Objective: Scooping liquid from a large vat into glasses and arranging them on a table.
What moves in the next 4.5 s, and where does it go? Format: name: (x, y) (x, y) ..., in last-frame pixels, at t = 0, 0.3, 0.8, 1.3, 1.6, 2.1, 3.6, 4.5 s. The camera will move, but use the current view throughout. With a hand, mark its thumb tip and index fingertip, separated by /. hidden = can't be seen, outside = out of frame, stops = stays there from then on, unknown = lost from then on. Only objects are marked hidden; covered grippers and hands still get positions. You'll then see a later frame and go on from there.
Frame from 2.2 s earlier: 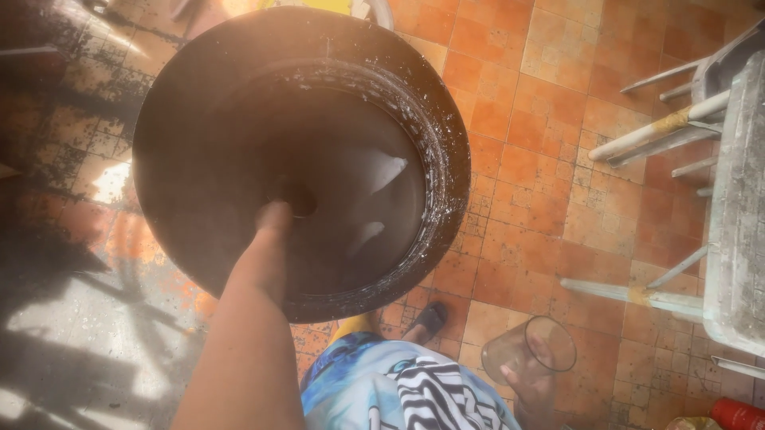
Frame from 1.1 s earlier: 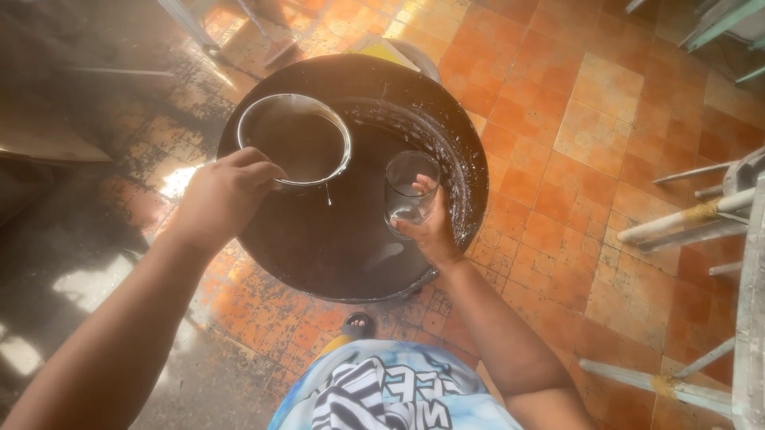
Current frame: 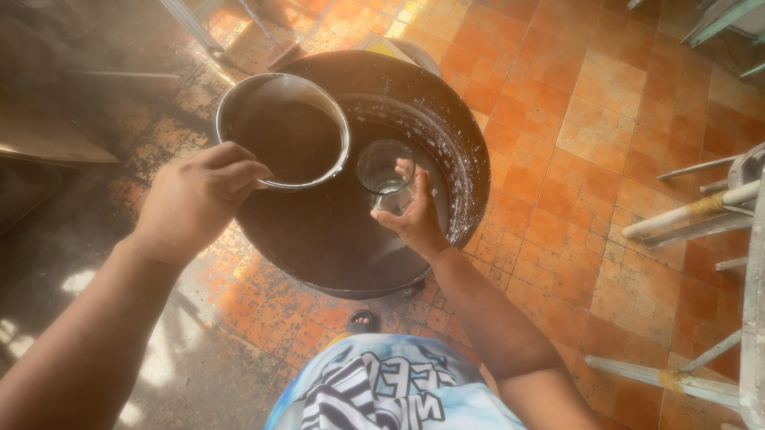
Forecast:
small stainless steel pot: (283, 131) (290, 135) (307, 133) (310, 127) (314, 123) (323, 118) (310, 92) (331, 209)
clear drinking glass: (387, 179) (377, 180) (373, 181) (373, 179) (373, 180) (374, 180) (397, 187) (450, 211)
left hand: (254, 180)/(258, 180) (262, 182)/(259, 185) (276, 171)/(259, 184) (227, 154)/(256, 178) (230, 148)/(253, 178) (242, 149)/(270, 174) (279, 145)/(288, 142) (319, 220)/(320, 224)
right hand: (371, 215)/(401, 164) (367, 219)/(391, 167) (360, 218)/(383, 166) (362, 215)/(386, 167) (360, 215)/(386, 167) (362, 216)/(388, 167) (375, 216)/(410, 167) (425, 236)/(461, 191)

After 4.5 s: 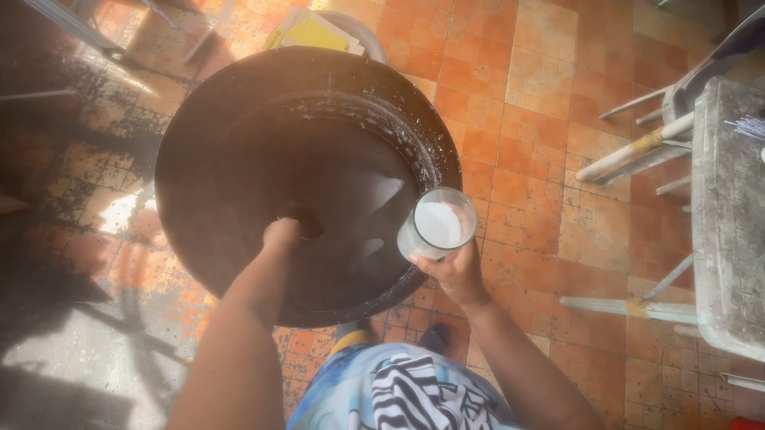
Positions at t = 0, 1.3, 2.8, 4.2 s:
small stainless steel pot: (301, 223) (236, 171) (282, 163) (287, 157)
clear drinking glass: (438, 226) (369, 220) (352, 214) (350, 213)
left hand: (291, 238)/(292, 242) (198, 228)/(224, 239) (165, 241)/(218, 273) (157, 234)/(216, 274)
right hand: (416, 256)/(446, 202) (358, 263)/(381, 198) (342, 260)/(371, 191) (341, 259)/(372, 190)

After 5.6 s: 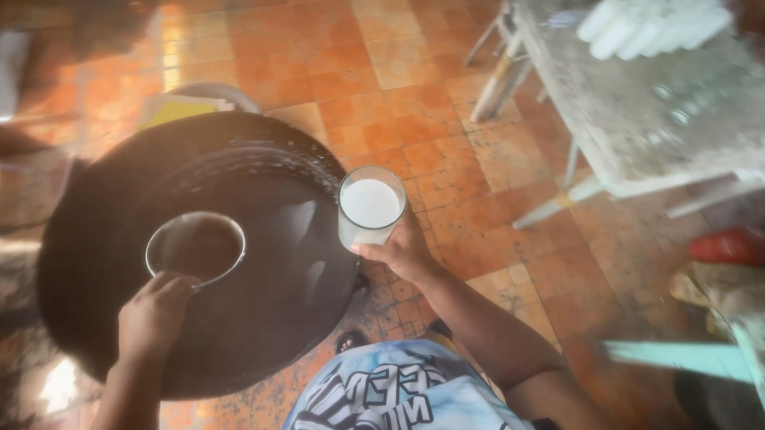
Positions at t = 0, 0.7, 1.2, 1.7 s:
small stainless steel pot: (196, 250) (218, 184) (223, 160) (231, 184)
clear drinking glass: (371, 208) (433, 205) (355, 228) (320, 244)
left hand: (189, 293)/(196, 286) (199, 227)/(210, 235) (129, 241)/(191, 243) (126, 252)/(171, 307)
right hand: (353, 246)/(368, 187) (413, 240)/(430, 185) (347, 273)/(353, 195) (315, 289)/(320, 212)

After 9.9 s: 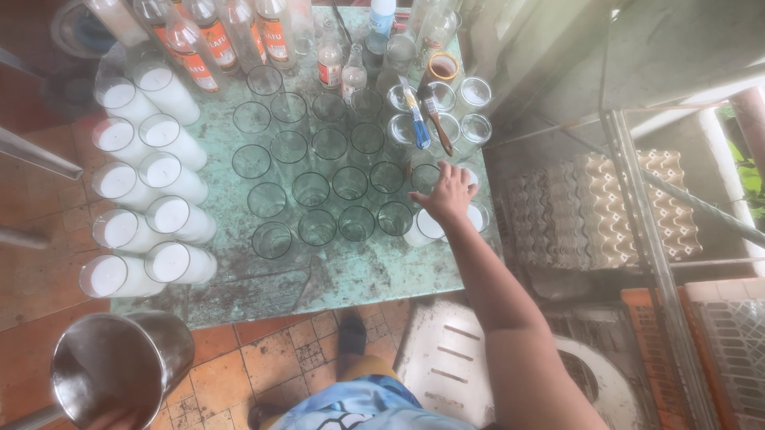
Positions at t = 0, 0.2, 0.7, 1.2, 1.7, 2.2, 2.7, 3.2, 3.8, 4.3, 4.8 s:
small stainless steel pot: hidden hidden (158, 343) (147, 324) outside outside outside hidden outside outside outside
clear drinking glass: (423, 182) (423, 182) (426, 180) (415, 241) outside outside outside hidden outside outside outside
right hand: (412, 197)/(440, 165) (405, 200)/(438, 162) (407, 191)/(438, 159) (418, 280)/(496, 166) outside outside unknown

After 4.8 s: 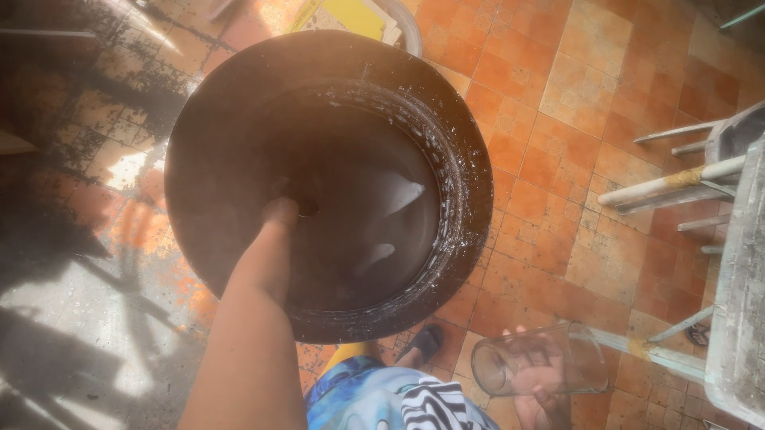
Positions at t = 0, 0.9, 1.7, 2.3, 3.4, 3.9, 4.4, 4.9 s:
small stainless steel pot: (301, 201) (300, 154) (248, 162) (247, 161) (273, 156) (290, 154) (327, 171) (373, 156)
clear drinking glass: (540, 362) (454, 244) (394, 212) (380, 214) (359, 212) (360, 214) (367, 216) (369, 212)
left hand: (289, 220)/(291, 216) (289, 198)/(289, 194) (228, 227)/(227, 227) (220, 226)/(212, 238) (221, 227)/(195, 250) (240, 228)/(212, 258) (297, 245)/(270, 277) (314, 252)/(295, 276)
right hand: (537, 388)/(542, 335) (439, 280)/(459, 218) (378, 244)/(405, 181) (364, 253)/(393, 180) (341, 249)/(373, 176) (338, 251)/(370, 179) (343, 251)/(375, 180) (346, 243)/(381, 178)

